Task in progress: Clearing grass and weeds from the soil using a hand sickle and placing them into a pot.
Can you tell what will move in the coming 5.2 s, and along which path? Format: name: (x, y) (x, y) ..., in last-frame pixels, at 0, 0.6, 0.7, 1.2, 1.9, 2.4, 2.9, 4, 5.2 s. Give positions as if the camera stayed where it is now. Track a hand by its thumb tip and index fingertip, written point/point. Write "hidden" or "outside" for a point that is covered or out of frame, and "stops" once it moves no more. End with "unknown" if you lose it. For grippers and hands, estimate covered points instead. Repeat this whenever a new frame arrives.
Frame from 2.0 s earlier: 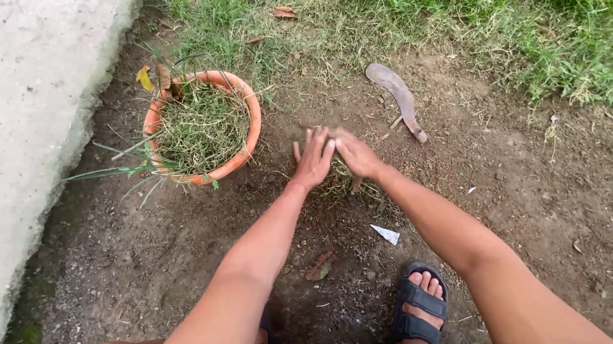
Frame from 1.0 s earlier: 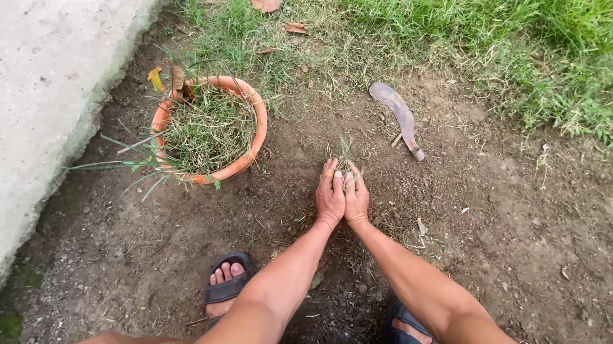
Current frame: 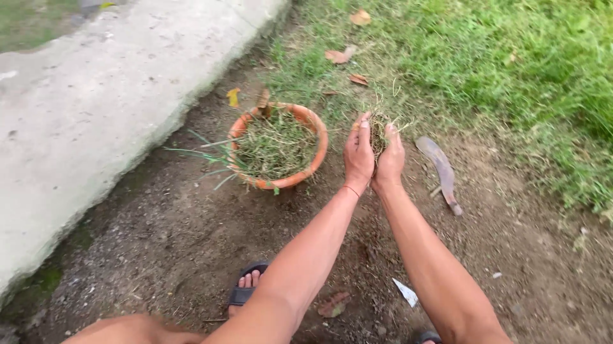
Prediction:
curved metal hand sickle: (443, 170) (443, 170) (443, 170) (443, 170) (443, 170) (443, 170) (443, 170) (479, 156) (556, 202)
clump of cut grass and weeds: (377, 133) (310, 98) (297, 91) (271, 123) (277, 137) (276, 132) (282, 131) stops
left hand: (363, 124)/(368, 113) (293, 89)/(291, 73) (281, 84)/(280, 70) (258, 119)/(249, 102) (268, 152)/(270, 122) (273, 141)/(272, 120) (335, 121)/(327, 98) (439, 211)/(401, 183) (545, 163)/(539, 144)
right hand: (392, 126)/(379, 121) (322, 84)/(310, 77) (308, 79)/(295, 74) (276, 110)/(278, 93) (284, 147)/(275, 116) (283, 141)/(275, 115) (338, 111)/(334, 94) (477, 175)/(470, 178) (543, 214)/(524, 211)

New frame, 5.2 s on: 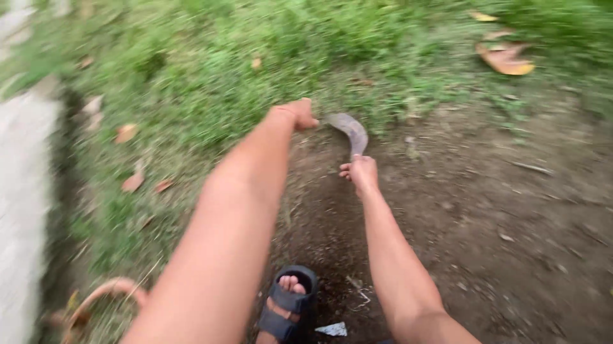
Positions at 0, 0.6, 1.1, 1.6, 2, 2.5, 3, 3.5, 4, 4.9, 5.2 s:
curved metal hand sickle: (356, 136) (405, 154) (443, 155) (448, 183) (384, 147) (377, 152) (368, 151) (373, 146) (371, 149) (369, 153) (357, 150)
left hand: (317, 124)/(305, 110) (336, 117)/(335, 100) (343, 127)/(342, 97) (351, 127)/(344, 97) (356, 131)/(353, 101) (348, 119)/(337, 88) (337, 106)/(329, 84) (339, 112)/(330, 88) (339, 114)/(329, 91) (335, 115)/(324, 90) (331, 115)/(323, 90)
right hand: (357, 153)/(347, 161) (367, 161)/(366, 158) (392, 160)/(390, 155) (369, 162)/(369, 162) (368, 166)/(364, 169) (369, 166)/(364, 167) (356, 169)/(355, 173) (360, 160)/(360, 163) (356, 160)/(355, 163) (348, 165)/(347, 173) (363, 164)/(365, 169)

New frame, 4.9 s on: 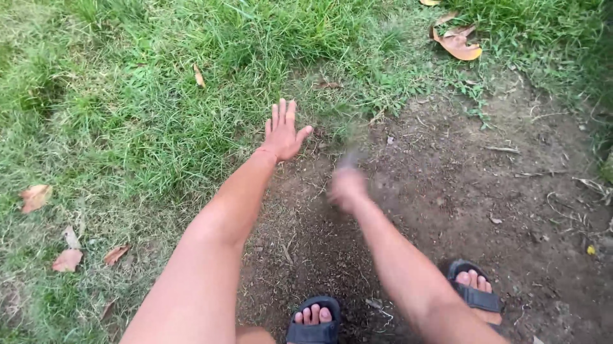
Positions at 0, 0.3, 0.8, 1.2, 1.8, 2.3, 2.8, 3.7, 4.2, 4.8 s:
curved metal hand sickle: (350, 159) (336, 158) (363, 133) (345, 142) (359, 127) (337, 134) (310, 162) (341, 148) (383, 134) (357, 122)
left hand: (310, 129)/(290, 102) (306, 130)/(288, 102) (301, 132)/(280, 102) (301, 129)/(280, 100) (302, 131)/(283, 100) (310, 135)/(293, 102) (313, 129)/(294, 97) (309, 145)/(303, 113) (328, 145)/(326, 126) (344, 128)/(328, 92)
right hand: (334, 179)/(334, 187) (350, 174)/(351, 178) (354, 154)/(353, 159) (339, 158)/(338, 163) (363, 147)/(362, 154) (345, 153)/(344, 161) (324, 175)/(327, 177) (357, 169)/(354, 176) (370, 164)/(372, 167) (367, 144)/(368, 147)

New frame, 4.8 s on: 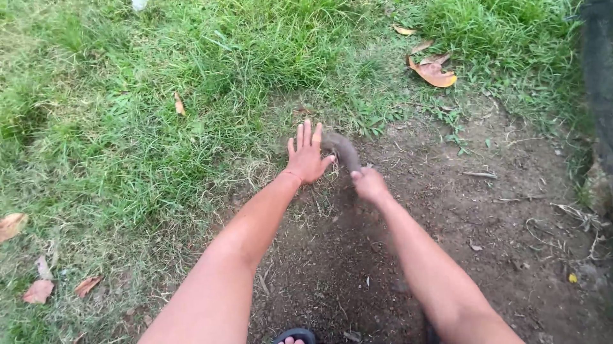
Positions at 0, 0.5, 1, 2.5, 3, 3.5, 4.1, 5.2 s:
curved metal hand sickle: (346, 151) (349, 157) (353, 143) (371, 137) (328, 155) (365, 136) (370, 130) (387, 126)
left hand: (332, 159)/(316, 124) (323, 153)/(304, 122) (329, 156)/(312, 125) (324, 153)/(306, 120) (331, 154)/(315, 122) (342, 150)/(328, 118) (339, 148)/(324, 117) (337, 149)/(325, 116)
right hand: (355, 173)/(357, 175) (361, 179)/(361, 184) (357, 169)/(357, 174) (365, 161)/(363, 167) (343, 171)/(342, 175) (375, 166)/(376, 168) (378, 153)/(378, 159) (405, 146)/(403, 154)

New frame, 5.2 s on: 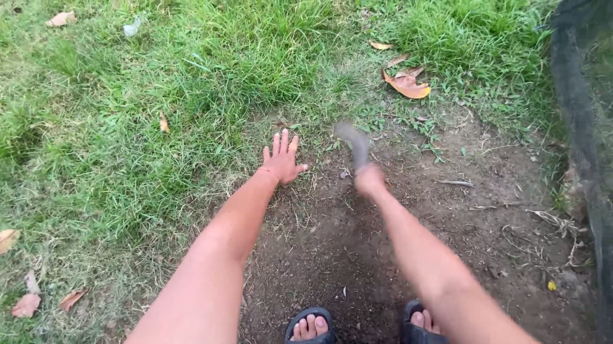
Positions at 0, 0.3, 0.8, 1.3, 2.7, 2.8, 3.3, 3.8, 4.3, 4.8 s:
curved metal hand sickle: (358, 143) (419, 136) (421, 142) (376, 155) (400, 139) (443, 156) (397, 144) (371, 147) (382, 137) (465, 162)
left hand: (307, 166)/(296, 135) (307, 165)/(295, 134) (304, 166)/(292, 134) (301, 166)/(290, 133) (295, 178)/(288, 138) stops
right hand: (376, 162)/(375, 170) (381, 156)/(375, 162) (370, 166)/(367, 170) (365, 178)/(362, 182) (386, 194)/(391, 189) (392, 201)/(400, 194) (376, 169)/(371, 176) (353, 180)/(350, 185) (360, 161)/(357, 168) (387, 170)/(384, 170)

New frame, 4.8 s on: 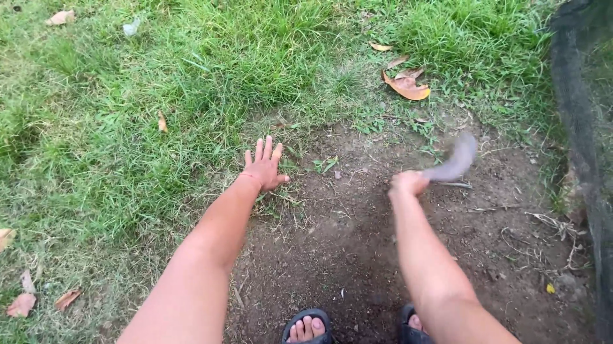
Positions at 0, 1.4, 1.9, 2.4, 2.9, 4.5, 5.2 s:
curved metal hand sickle: (457, 163) (467, 149) (484, 140) (526, 149) (441, 143) (551, 141) (540, 123)
left hand: (288, 178)/(279, 142) (332, 179)/(330, 141) (377, 162)/(369, 127) (395, 152)/(383, 117) (391, 152)/(378, 118) (406, 151)/(391, 117) (412, 147)/(398, 111)
right hand: (380, 171)/(376, 171) (449, 177)/(447, 176) (468, 164)/(456, 167) (435, 164)/(432, 168) (440, 167)/(435, 172) (507, 158)/(502, 157) (494, 150)/(488, 155)

